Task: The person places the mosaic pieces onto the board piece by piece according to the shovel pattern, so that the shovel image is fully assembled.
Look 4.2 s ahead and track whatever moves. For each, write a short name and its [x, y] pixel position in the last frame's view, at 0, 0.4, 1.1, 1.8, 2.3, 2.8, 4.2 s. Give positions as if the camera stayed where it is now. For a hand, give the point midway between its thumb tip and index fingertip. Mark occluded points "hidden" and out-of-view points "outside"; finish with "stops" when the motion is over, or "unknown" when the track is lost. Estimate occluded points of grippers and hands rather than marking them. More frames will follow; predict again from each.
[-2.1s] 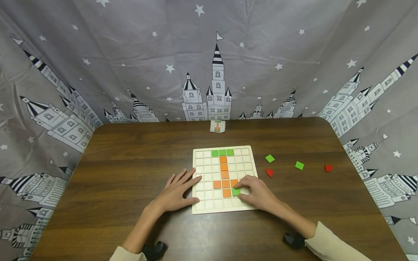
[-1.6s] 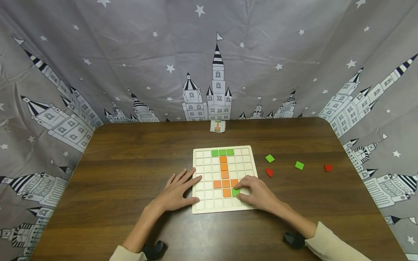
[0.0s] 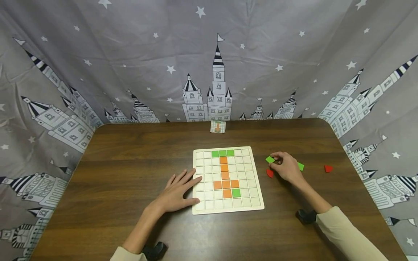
green square tile: [270, 159] [258, 165] [226, 191] [221, 195] stops
right hand: [263, 160] [250, 165] [219, 191] [214, 194] [211, 194] [211, 194] [288, 164]

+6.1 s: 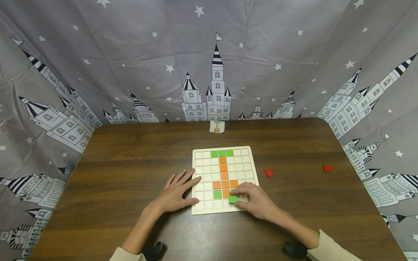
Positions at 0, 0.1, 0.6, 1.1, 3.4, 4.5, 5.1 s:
red quarter-circle tile: [268, 173] [268, 173] [268, 173] [268, 173] [269, 172] [244, 182] [224, 199]
right hand: [225, 198] [223, 200] [221, 202] [220, 203] [262, 173] [237, 183] [216, 199]

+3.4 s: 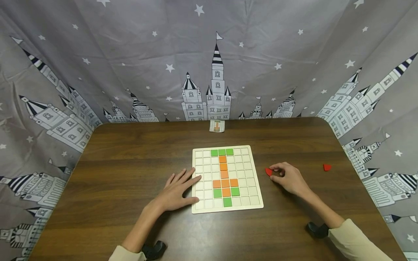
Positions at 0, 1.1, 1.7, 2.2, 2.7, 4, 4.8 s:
red quarter-circle tile: [268, 172] [244, 181] [224, 198] [221, 199] stops
right hand: [262, 172] [237, 183] [216, 199] [214, 200] [213, 200] [212, 200] [228, 194]

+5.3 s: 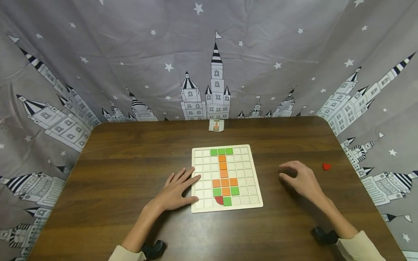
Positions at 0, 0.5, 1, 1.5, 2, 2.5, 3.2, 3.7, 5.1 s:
red quarter-circle tile: [326, 166] [326, 166] [326, 166] [326, 166] [311, 165] [264, 182] [238, 200] [238, 199] [234, 201]
right hand: [272, 171] [311, 164] [316, 166] [315, 166] [300, 165] [254, 183] [228, 202] [227, 201] [225, 200]

